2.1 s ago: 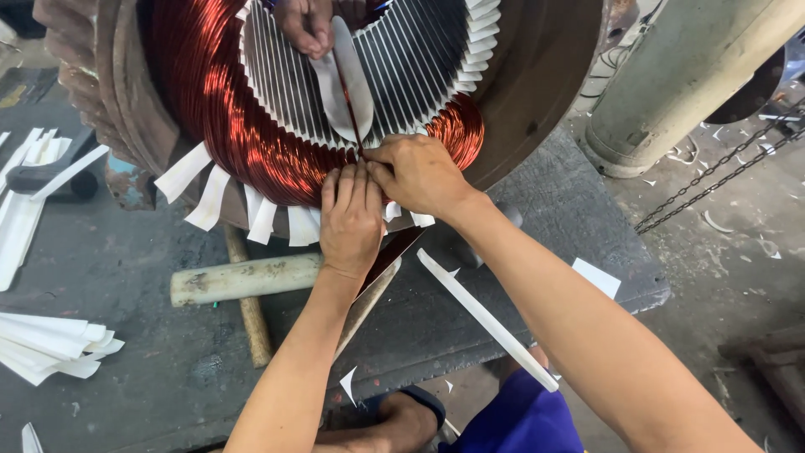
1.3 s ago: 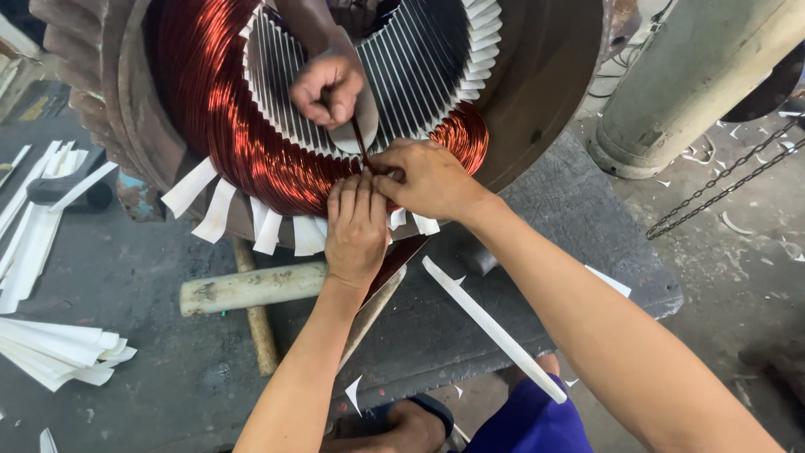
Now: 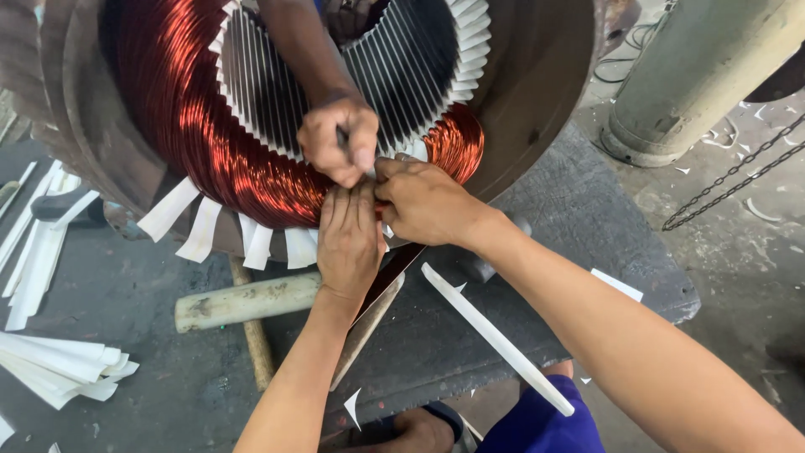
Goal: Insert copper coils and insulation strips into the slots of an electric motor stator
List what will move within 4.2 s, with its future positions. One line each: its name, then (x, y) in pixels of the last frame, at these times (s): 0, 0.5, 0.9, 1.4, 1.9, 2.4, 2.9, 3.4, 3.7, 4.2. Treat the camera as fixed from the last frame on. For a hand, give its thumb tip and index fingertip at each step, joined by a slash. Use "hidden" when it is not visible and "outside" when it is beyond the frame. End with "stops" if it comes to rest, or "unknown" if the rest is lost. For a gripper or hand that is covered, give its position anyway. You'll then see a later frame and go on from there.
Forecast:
wide white guide paper sheets: (336, 120) (336, 120) (336, 120) (336, 120) (336, 120) (336, 120) (336, 120) (336, 120) (336, 120) (312, 101)
right hand: (385, 211)/(383, 206) (390, 221)/(388, 215) (392, 225)/(387, 214) (394, 224)/(386, 213) (382, 225)/(385, 216) (376, 224)/(383, 212) (386, 220)/(383, 212) (393, 223)/(386, 216) (393, 213)/(393, 211) (336, 143)/(369, 132)

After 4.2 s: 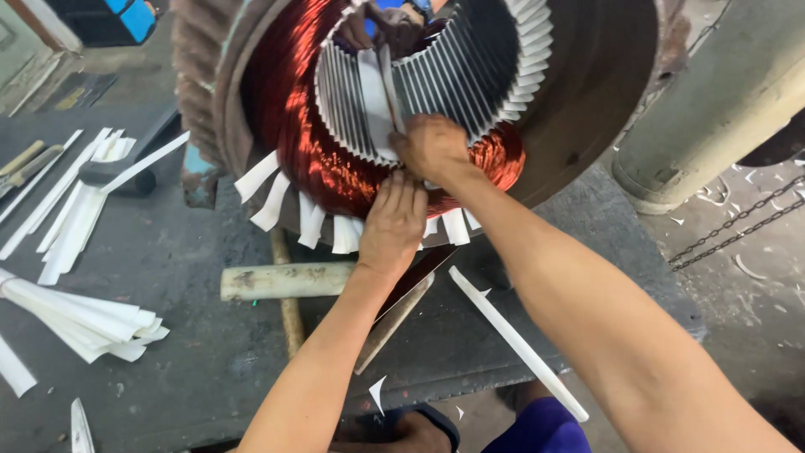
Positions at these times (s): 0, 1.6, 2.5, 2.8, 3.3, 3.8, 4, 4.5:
wide white guide paper sheets: (381, 101) hidden (555, 224) stops

